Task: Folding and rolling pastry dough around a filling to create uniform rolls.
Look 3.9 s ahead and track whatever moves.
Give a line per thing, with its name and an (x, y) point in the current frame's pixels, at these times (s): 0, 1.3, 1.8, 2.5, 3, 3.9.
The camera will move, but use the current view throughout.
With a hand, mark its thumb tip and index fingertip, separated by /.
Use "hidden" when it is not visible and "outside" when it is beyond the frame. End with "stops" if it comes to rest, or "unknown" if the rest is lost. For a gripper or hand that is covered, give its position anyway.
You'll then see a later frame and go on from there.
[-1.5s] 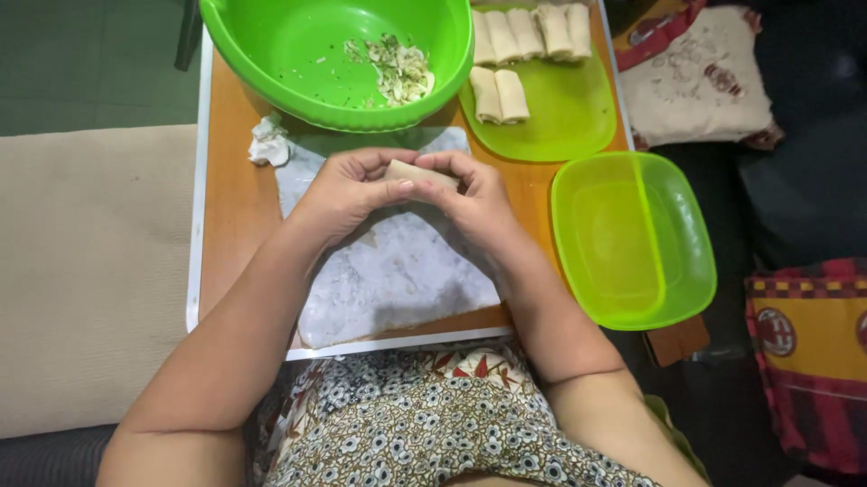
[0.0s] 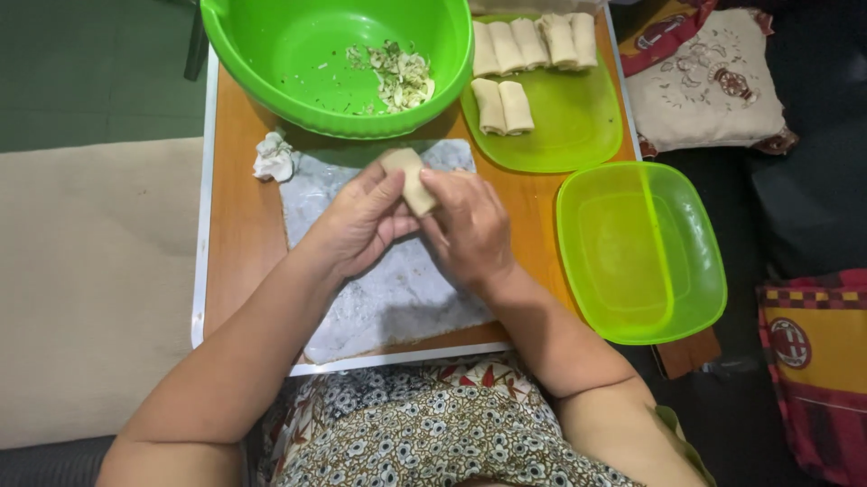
pale filled pastry roll: (410, 181) (396, 188) (423, 196) (433, 223) (415, 212) (416, 208)
left hand: (394, 170)/(417, 162) (414, 211)/(412, 156) (417, 217)/(408, 149) (426, 237)/(430, 193) (418, 217)/(421, 187) (418, 217)/(420, 188)
right hand: (418, 211)/(427, 174) (423, 221)/(431, 157) (442, 214)/(443, 185) (447, 224)/(457, 165) (437, 217)/(428, 192) (433, 215)/(426, 194)

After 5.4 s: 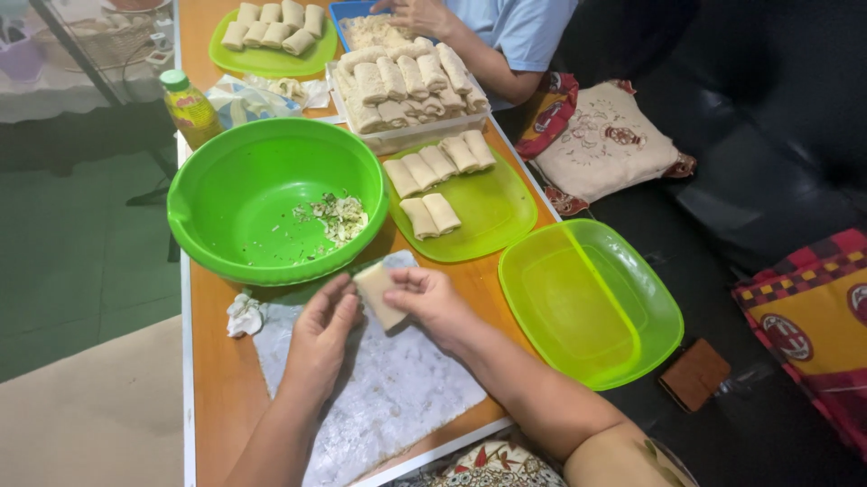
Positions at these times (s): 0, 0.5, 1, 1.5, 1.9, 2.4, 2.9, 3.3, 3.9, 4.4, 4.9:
pale filled pastry roll: (382, 295) (471, 184) (467, 187) (453, 197) stops
pale filled pastry roll: (478, 149) (478, 149) (478, 149) (478, 149) (478, 149) (478, 149) (473, 139) (467, 137) (454, 147) (365, 302) (340, 347)
left hand: (350, 302)/(350, 280) (360, 305)/(363, 285) (345, 307)/(347, 288) (340, 309)/(340, 285) (339, 309)/(337, 284) (339, 303)/(338, 281) (337, 301)/(337, 280) (337, 303)/(337, 280) (338, 305)/(348, 288) (325, 302)/(376, 326) (344, 332)/(367, 314)
right hand: (387, 295)/(379, 279) (478, 183)/(475, 172) (468, 182)/(464, 178) (455, 188)/(459, 180) (447, 194)/(451, 188) (479, 146)/(481, 147) (475, 129)/(486, 138) (462, 140)/(475, 133) (471, 133)/(471, 125) (384, 289)/(384, 268) (360, 381)/(353, 361)

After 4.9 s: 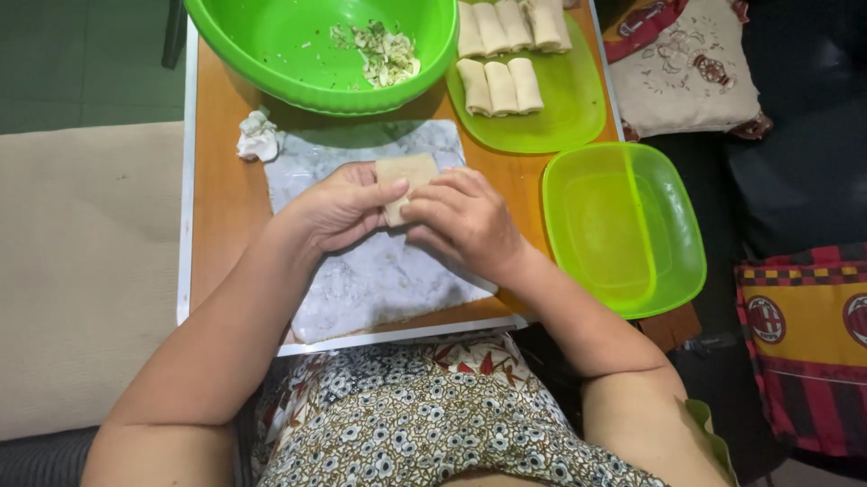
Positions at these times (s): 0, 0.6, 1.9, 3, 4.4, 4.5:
left hand: (398, 180)/(421, 171) (402, 193)/(418, 174) (389, 238)/(401, 203) (396, 208)/(402, 186) (405, 192)/(410, 172) (406, 193)/(410, 171)
right hand: (410, 231)/(413, 206) (428, 181)/(420, 153) (424, 215)/(431, 199) (411, 212)/(412, 183) (417, 199)/(417, 171) (416, 199)/(418, 166)

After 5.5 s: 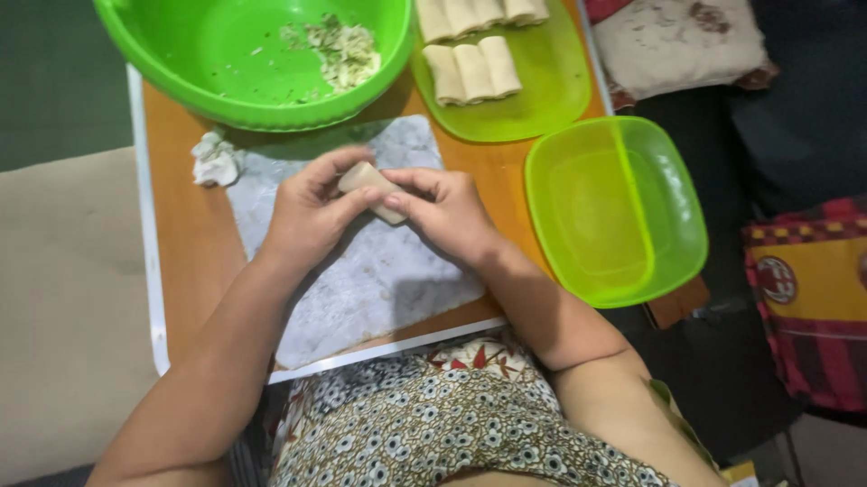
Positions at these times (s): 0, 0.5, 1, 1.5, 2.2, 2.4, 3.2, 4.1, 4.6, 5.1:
pale filled pastry roll: (373, 191) (541, 36) (524, 51) (528, 56) (548, 55) stops
pale filled pastry roll: (520, 9) (520, 9) (520, 9) (520, 9) (520, 9) outside outside (565, 47) (565, 49) (578, 51)
left hand: (373, 193)/(363, 152) (378, 178)/(359, 109) (374, 173)/(357, 102) (378, 176)/(360, 105) (385, 184)/(386, 130) (390, 184)/(392, 129) stops
right hand: (390, 198)/(382, 175) (562, 35)/(560, 27) (544, 44)/(541, 41) (534, 52)/(539, 50) outside/(545, 4) outside/(536, 4) outside (548, 56)/(563, 44) (549, 58)/(565, 55) outside

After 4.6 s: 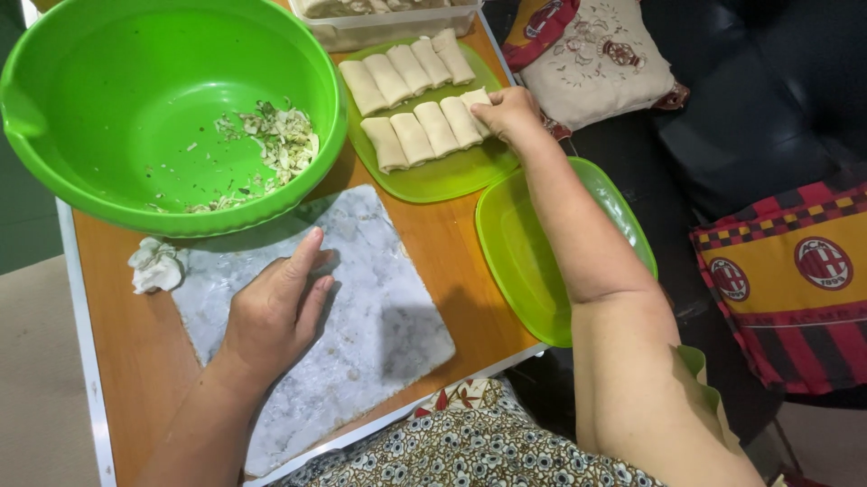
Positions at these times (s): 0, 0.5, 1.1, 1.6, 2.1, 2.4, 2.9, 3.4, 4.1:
pale filled pastry roll: (480, 111) (496, 119) stops
pale filled pastry roll: (362, 88) (362, 88) (362, 88) (368, 73) (417, 46) (360, 278) (342, 309) (330, 292) (323, 290)
left hand: (329, 279)/(315, 229) (330, 275)/(318, 223) (335, 273)/(326, 224) (336, 280)/(330, 232) (327, 272)/(306, 218) (289, 251)/(299, 203) (328, 284)/(334, 258) (331, 305)/(332, 266) (328, 279)/(324, 273)
right hand: (473, 107)/(487, 101) (462, 49)/(468, 49) (365, 85)/(374, 69) (367, 92)/(377, 62) (433, 43)/(406, 15) (383, 221)/(353, 199) (363, 253)/(353, 243) (362, 287)/(350, 264) (348, 281)/(341, 261)

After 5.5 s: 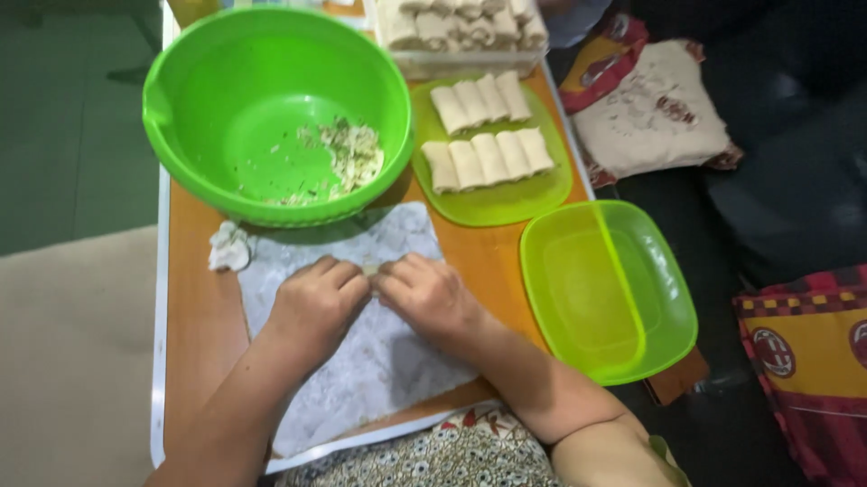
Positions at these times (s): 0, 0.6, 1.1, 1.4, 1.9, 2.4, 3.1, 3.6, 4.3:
left hand: (362, 299)/(360, 294) (367, 306)/(359, 297) (362, 296)/(358, 286) (364, 299)/(362, 268) (362, 297)/(360, 279) (363, 298)/(359, 282) (363, 298)/(363, 275) (364, 297)/(364, 278) (362, 291)/(362, 268)
right hand: (382, 303)/(379, 283) (383, 313)/(387, 301) (376, 308)/(373, 281) (379, 294)/(375, 279) (377, 294)/(370, 264) (377, 293)/(372, 276) (378, 293)/(375, 274) (380, 290)/(377, 275) (373, 300)/(372, 264)

